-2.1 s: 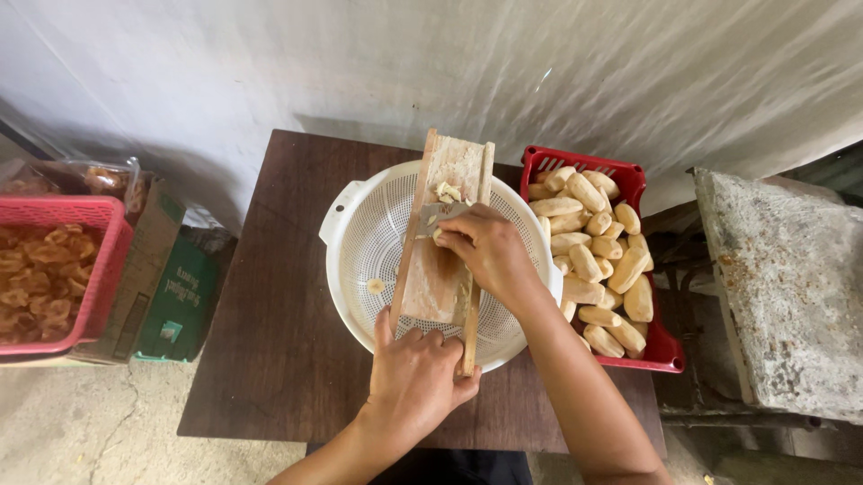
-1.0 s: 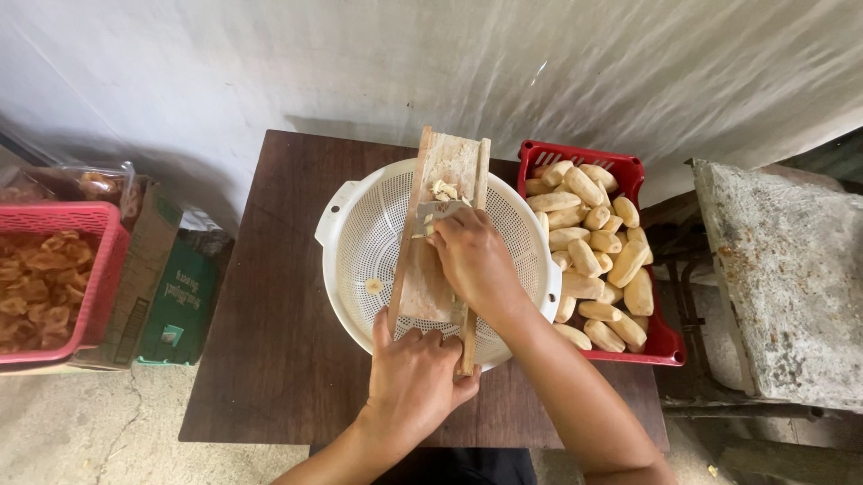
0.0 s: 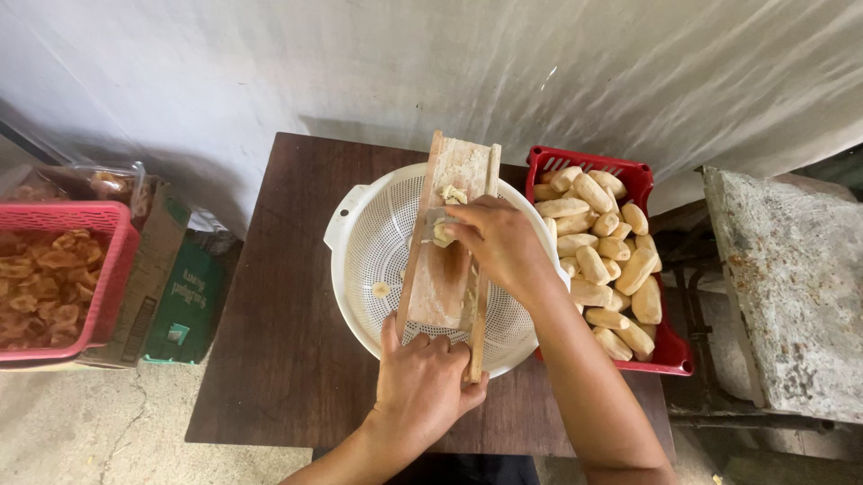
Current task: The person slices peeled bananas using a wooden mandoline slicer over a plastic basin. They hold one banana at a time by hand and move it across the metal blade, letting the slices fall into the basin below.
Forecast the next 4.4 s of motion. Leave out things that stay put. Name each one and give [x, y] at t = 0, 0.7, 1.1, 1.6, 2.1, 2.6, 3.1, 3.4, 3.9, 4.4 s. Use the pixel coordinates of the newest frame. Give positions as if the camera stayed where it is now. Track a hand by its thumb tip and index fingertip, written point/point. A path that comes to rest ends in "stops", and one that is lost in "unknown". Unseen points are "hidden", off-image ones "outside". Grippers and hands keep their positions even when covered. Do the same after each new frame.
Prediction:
small peeled banana piece: [444, 232] [454, 232] [445, 253] [451, 248] [450, 242] [452, 244] [447, 244] [443, 240] stops
right hand: [452, 226]/[451, 209] [466, 239]/[455, 225] [452, 260]/[444, 241] [459, 259]/[456, 243] [457, 250]/[453, 236] [456, 250]/[448, 232] [452, 246]/[452, 222] [445, 243]/[453, 236] [448, 249]/[441, 228] [445, 247]/[445, 233]

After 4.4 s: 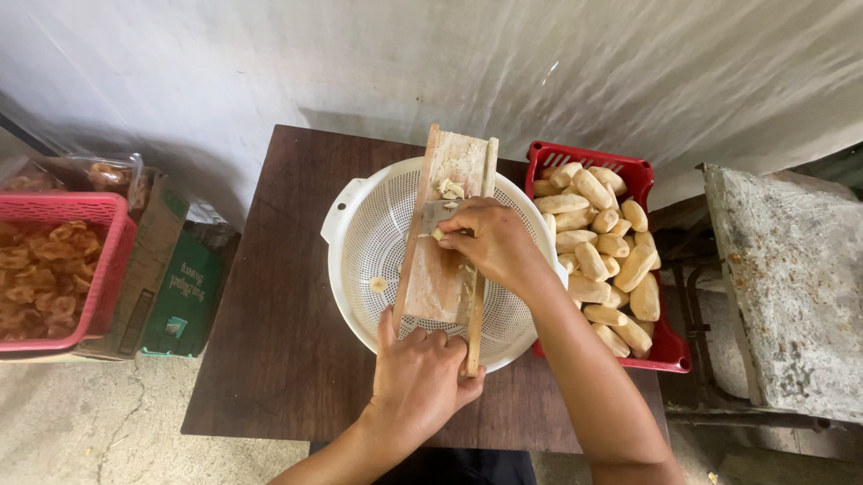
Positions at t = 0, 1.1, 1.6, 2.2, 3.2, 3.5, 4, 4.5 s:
small peeled banana piece: [438, 233] [438, 233] [437, 229] [436, 232] [447, 214] [443, 233] [441, 241] [443, 241]
right hand: [443, 242]/[444, 227] [439, 241]/[442, 223] [436, 235]/[443, 228] [442, 240]/[433, 226] [449, 217]/[453, 208] [451, 240]/[450, 230] [443, 252]/[442, 237] [448, 251]/[447, 237]

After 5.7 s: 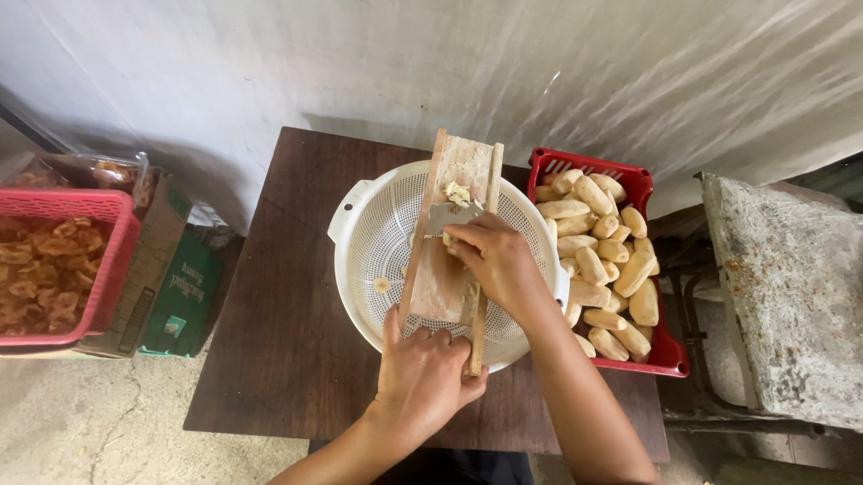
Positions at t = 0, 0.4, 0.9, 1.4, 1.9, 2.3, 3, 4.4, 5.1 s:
right hand: [453, 249]/[450, 226] [445, 241]/[450, 228] [450, 240]/[450, 227] [446, 243]/[443, 227] [437, 238]/[447, 232] stops

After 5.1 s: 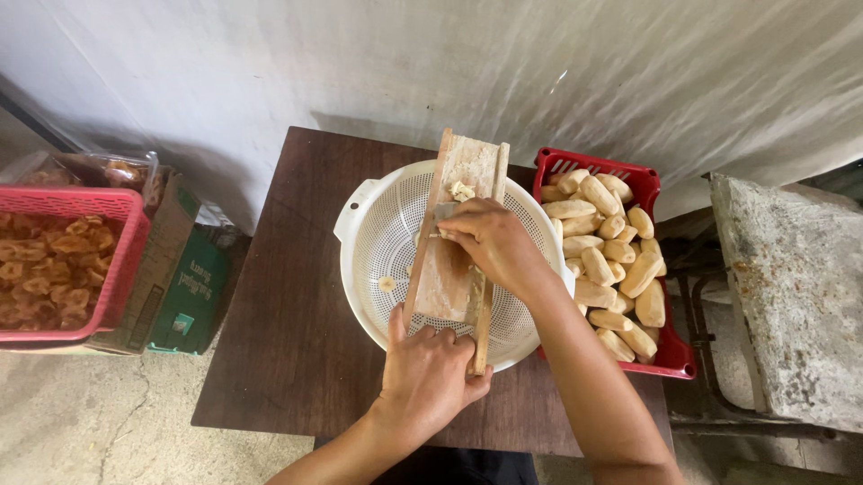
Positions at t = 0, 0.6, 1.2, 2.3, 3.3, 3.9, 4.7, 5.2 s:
small peeled banana piece: [445, 233] [447, 232] [453, 219] [437, 245] hidden [460, 258] [457, 258] [454, 239]
tiny banana scrap: hidden hidden hidden hidden [442, 250] [534, 238] hidden hidden
right hand: [448, 235]/[441, 223] [449, 232]/[440, 221] [456, 221]/[456, 216] [455, 263]/[445, 241] [443, 263]/[455, 243] [522, 246]/[530, 231] [462, 264]/[458, 252] [457, 239]/[459, 234]

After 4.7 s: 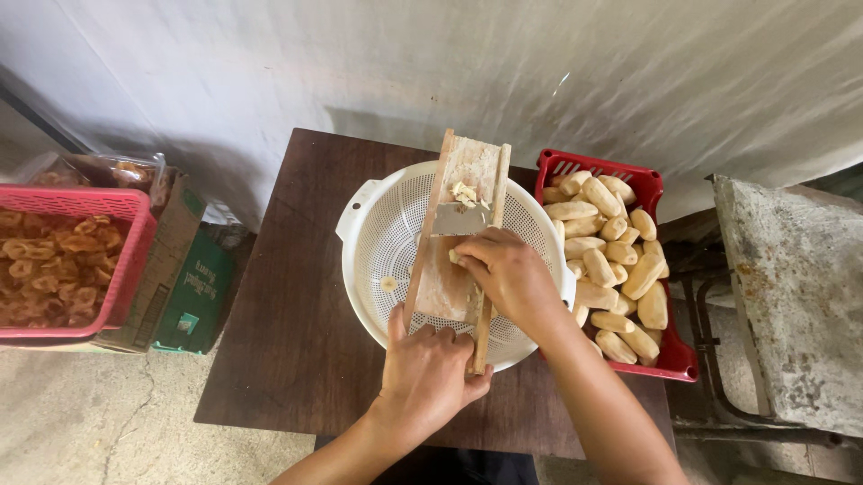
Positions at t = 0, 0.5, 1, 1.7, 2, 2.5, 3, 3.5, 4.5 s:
small peeled banana piece: [456, 256] [453, 237] [451, 235] [451, 238] [455, 238] [453, 237] [447, 235] [442, 232] [440, 227]
right hand: [461, 262]/[457, 250] [457, 237]/[458, 233] [456, 231]/[456, 223] [451, 240]/[453, 228] [461, 242]/[453, 225] [455, 240]/[447, 226] [454, 233]/[450, 221] [441, 233]/[448, 228] [440, 232]/[445, 221]

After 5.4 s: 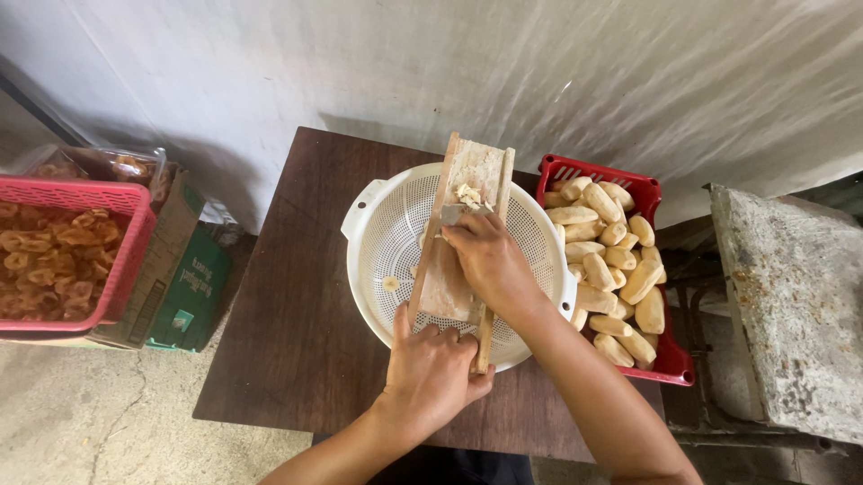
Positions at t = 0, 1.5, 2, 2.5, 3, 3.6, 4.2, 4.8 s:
small peeled banana piece: [446, 232] [454, 233] [457, 226] [466, 236] stops
right hand: [458, 247]/[444, 232] [460, 239]/[456, 225] [460, 228]/[460, 217] [469, 251]/[466, 236] [463, 237]/[468, 229] [462, 238]/[465, 227] [462, 234]/[470, 231] [465, 244]/[461, 232]

